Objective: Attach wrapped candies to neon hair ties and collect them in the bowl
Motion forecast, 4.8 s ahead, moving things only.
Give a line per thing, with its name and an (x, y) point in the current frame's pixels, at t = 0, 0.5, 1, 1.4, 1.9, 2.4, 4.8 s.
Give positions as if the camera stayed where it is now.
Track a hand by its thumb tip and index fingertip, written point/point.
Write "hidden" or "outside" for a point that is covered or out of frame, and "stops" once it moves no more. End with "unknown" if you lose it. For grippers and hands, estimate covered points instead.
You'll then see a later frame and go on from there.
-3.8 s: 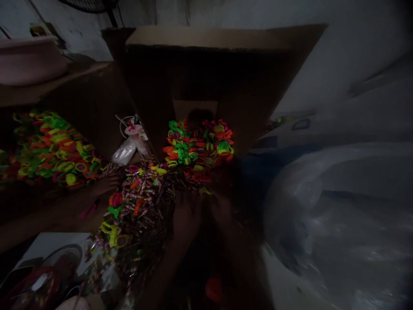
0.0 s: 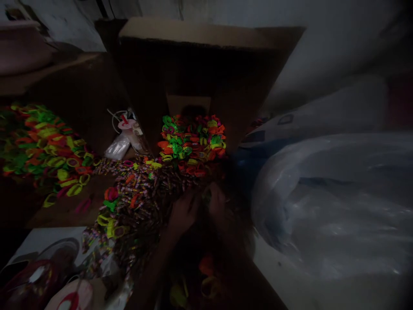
left hand: (198, 197)/(203, 193) (197, 199)/(200, 193) (193, 192)/(195, 184) (196, 194)/(201, 187) (198, 197)/(199, 190) (196, 198)/(201, 191) (181, 187)/(183, 182)

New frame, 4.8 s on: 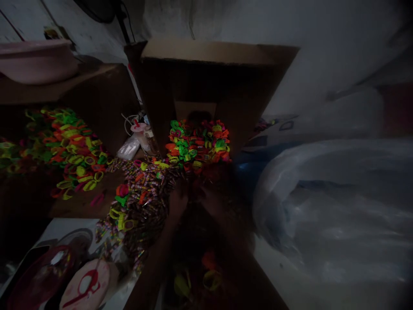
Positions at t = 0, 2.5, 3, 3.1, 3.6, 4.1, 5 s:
orange hair tie: (197, 175) (202, 183) (203, 191) (203, 193) (205, 192) (204, 190) (201, 197)
left hand: (186, 185)/(188, 181) (200, 192)/(200, 186) (197, 193)/(202, 187) (199, 194)/(203, 187) (201, 189)/(203, 185) (199, 190)/(203, 186) (201, 194)/(200, 187)
right hand: (197, 192)/(194, 187) (204, 183)/(198, 181) (203, 182)/(199, 186) unknown

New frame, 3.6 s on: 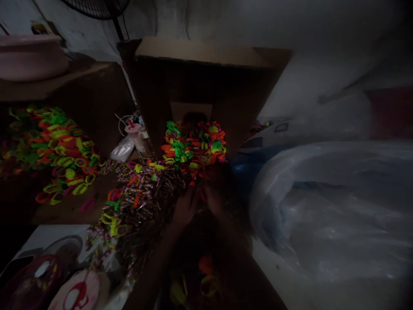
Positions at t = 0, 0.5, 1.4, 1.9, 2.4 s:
right hand: (207, 180)/(199, 181) (205, 182)/(197, 186) (200, 187)/(194, 188) (196, 192)/(193, 192) (197, 193)/(194, 194)

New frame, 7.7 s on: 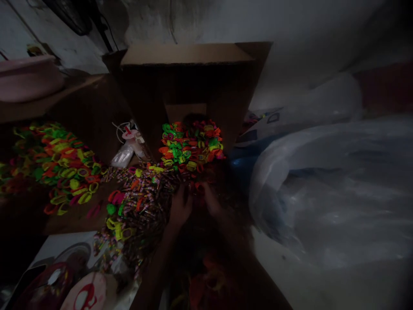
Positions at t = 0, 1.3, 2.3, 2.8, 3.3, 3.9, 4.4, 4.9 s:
red-orange hair tie: (197, 187) (196, 187) (192, 186) (199, 194) (224, 262) stops
left hand: (191, 192)/(191, 183) (195, 193)/(195, 186) (194, 193)/(191, 187) (193, 194)/(191, 198) (188, 202)/(191, 195) (190, 190)/(190, 183) (190, 191)/(191, 187) (188, 190)/(190, 187)
right hand: (201, 179)/(193, 181) (198, 181)/(193, 178) (195, 186)/(191, 187) (204, 178)/(198, 176) (203, 189)/(198, 184) (197, 185)/(193, 180) (195, 186)/(192, 182) (195, 187)/(193, 181)

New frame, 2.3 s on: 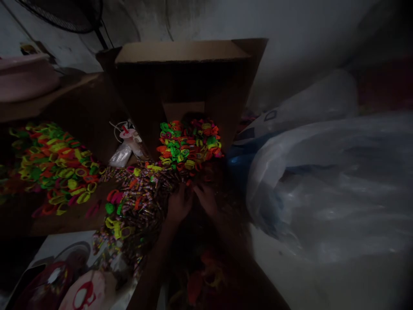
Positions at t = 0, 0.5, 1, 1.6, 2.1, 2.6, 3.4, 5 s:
red-orange hair tie: (190, 184) (197, 192) (221, 259) stops
left hand: (192, 192)/(189, 185) (191, 192)/(189, 196) (187, 201)/(189, 194) (188, 188)/(188, 182) (188, 189)/(189, 186) (186, 189)/(188, 186) (189, 188)/(190, 185) (189, 191)/(189, 189)
right hand: (193, 184)/(189, 185) (201, 177)/(196, 174) (201, 187)/(196, 182) (195, 183)/(191, 179) (193, 184)/(190, 180) (193, 186)/(191, 179) (197, 181)/(194, 183) (189, 184)/(187, 181)

